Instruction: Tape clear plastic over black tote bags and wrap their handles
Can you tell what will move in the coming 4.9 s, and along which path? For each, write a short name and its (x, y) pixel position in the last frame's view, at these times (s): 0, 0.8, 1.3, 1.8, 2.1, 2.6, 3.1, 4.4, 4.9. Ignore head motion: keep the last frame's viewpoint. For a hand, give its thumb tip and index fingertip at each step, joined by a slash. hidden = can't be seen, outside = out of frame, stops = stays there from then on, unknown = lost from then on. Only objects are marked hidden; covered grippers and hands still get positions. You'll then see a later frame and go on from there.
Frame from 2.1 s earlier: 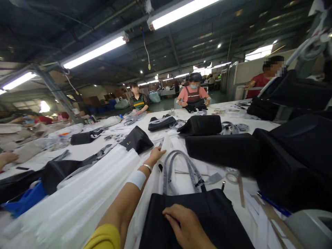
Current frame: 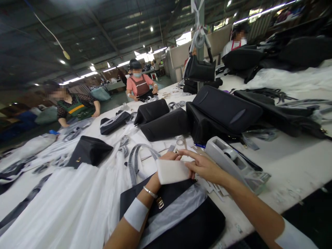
white foam sheet: (174, 172) (195, 148) (184, 165) (188, 171) (196, 180) (198, 185) (203, 190) (205, 191) (201, 191)
left hand: (180, 158)/(181, 158) (176, 160)/(181, 160) (176, 160)/(181, 160) (181, 158)/(182, 158) (178, 156)/(181, 156) (177, 156)/(180, 156) (176, 157)/(178, 158) (174, 155)/(177, 153) (179, 159)/(184, 162)
right hand: (186, 166)/(179, 152) (196, 148)/(195, 150) (185, 168)/(189, 170) (192, 184)/(197, 186) (206, 188)/(210, 195) (206, 206)/(209, 218) (226, 212)/(226, 214) (216, 201)/(220, 208) (220, 206)/(221, 213)

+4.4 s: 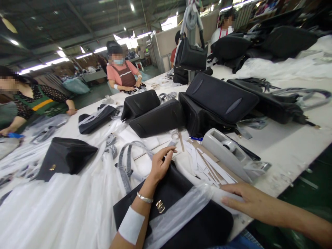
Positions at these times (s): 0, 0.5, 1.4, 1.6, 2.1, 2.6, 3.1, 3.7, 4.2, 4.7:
white foam sheet: (209, 189) (204, 189) (201, 186) (202, 188) (204, 189) (209, 187) (199, 183) (199, 183) (199, 183) hidden
white foam sheet: hidden hidden hidden hidden hidden hidden hidden (183, 149) (144, 183) outside
left hand: (172, 152)/(175, 149) (178, 157)/(183, 159) (177, 152)/(180, 156) (177, 151)/(180, 155) (186, 165)/(191, 164) (198, 165)/(188, 169) (186, 181)/(186, 173) (192, 219)/(188, 196) (141, 239)/(130, 213) outside
right hand: (222, 199)/(224, 204) (226, 203)/(227, 211) (216, 191)/(209, 185) (215, 193)/(209, 192) (224, 208)/(214, 187) (218, 210)/(214, 187) (195, 162)/(190, 156) (182, 139)/(182, 137) (147, 161)/(152, 143) (48, 237)/(68, 202)

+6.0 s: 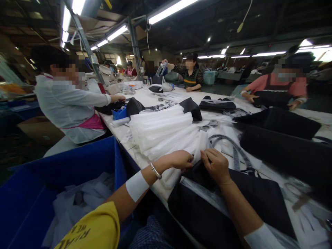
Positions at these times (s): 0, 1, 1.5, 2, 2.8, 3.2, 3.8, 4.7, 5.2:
black tote bag: (226, 207) (239, 202) (239, 204) (241, 204) (243, 206) (238, 200) (236, 200) (247, 219) (260, 241)
white foam sheet: (200, 147) (187, 166) (182, 176) (180, 178) (181, 180) (184, 172) (185, 172) (200, 165) (210, 177)
left hand: (190, 167)/(188, 169) (178, 194)/(186, 196) (185, 206)/(186, 205) (183, 207)/(184, 202) (184, 204)/(185, 202) (178, 196)/(181, 203) (186, 190)/(185, 189) (205, 214)/(216, 200) (203, 198)/(214, 192)
right hand: (202, 153)/(201, 158) (200, 175)/(199, 177) (192, 188)/(196, 192) (195, 187)/(198, 190) (196, 192)/(198, 191) (208, 188)/(200, 179) (208, 178)/(203, 181) (205, 173)/(198, 166) (247, 185)/(242, 182)

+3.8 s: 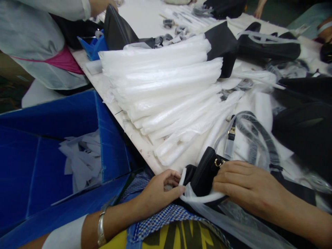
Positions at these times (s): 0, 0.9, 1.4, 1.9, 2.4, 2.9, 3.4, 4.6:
black tote bag: (246, 211) (254, 232) outside (259, 245) (245, 209) outside outside outside
white foam sheet: (193, 198) (222, 185) (235, 212) (235, 212) hidden hidden hidden hidden
left hand: (184, 188)/(183, 180) (202, 214)/(220, 205) (204, 201)/(221, 197) (271, 153)/(253, 149) (272, 126)/(264, 122) outside outside unknown
right hand: (223, 191)/(212, 189) (215, 168)/(207, 156) (271, 199)/(263, 187) (253, 166)/(234, 165) outside/(296, 170) outside/(329, 162) outside outside

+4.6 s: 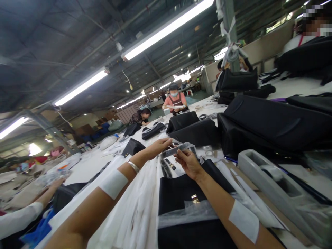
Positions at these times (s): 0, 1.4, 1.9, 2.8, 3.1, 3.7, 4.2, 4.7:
black tote bag: (200, 211) (195, 205) (196, 203) (194, 199) (193, 203) (195, 205) stops
plastic-wrapped coiled strap: (156, 149) (156, 149) (156, 149) (161, 139) (173, 147) (175, 149) stops
left hand: (174, 139)/(177, 145) (176, 147)/(178, 144) (174, 155)/(176, 160) (156, 135)/(159, 140) (168, 139)/(172, 146) (171, 155)/(174, 152) (173, 153)/(173, 154) (172, 156)/(174, 157)
right hand: (177, 151)/(176, 148) (179, 148)/(177, 151) (176, 153)/(175, 154) (173, 156)/(173, 155) (170, 159)/(168, 157) (179, 150)/(176, 151) (173, 156)/(172, 151) (172, 159)/(172, 151)

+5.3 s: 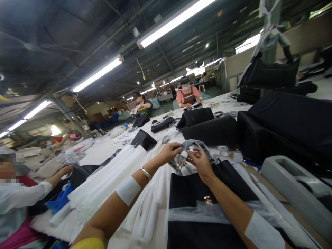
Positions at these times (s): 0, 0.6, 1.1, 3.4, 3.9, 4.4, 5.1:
black tote bag: (212, 209) (212, 209) (212, 208) (216, 223) (216, 222) (215, 222) (214, 227)
plastic-wrapped coiled strap: (184, 151) (185, 153) (194, 149) (198, 159) (197, 159) (195, 158) (190, 157)
strip of tape: hidden hidden hidden hidden hidden (248, 159) (201, 165)
left hand: (183, 149)/(184, 151) (188, 152)/(190, 146) (191, 151)/(192, 147) (196, 166)/(194, 159) (196, 166)/(193, 160) (194, 164)/(192, 159) (184, 160)/(188, 157)
right hand: (189, 151)/(193, 150) (185, 158)/(187, 155) (192, 152)/(195, 150) unknown

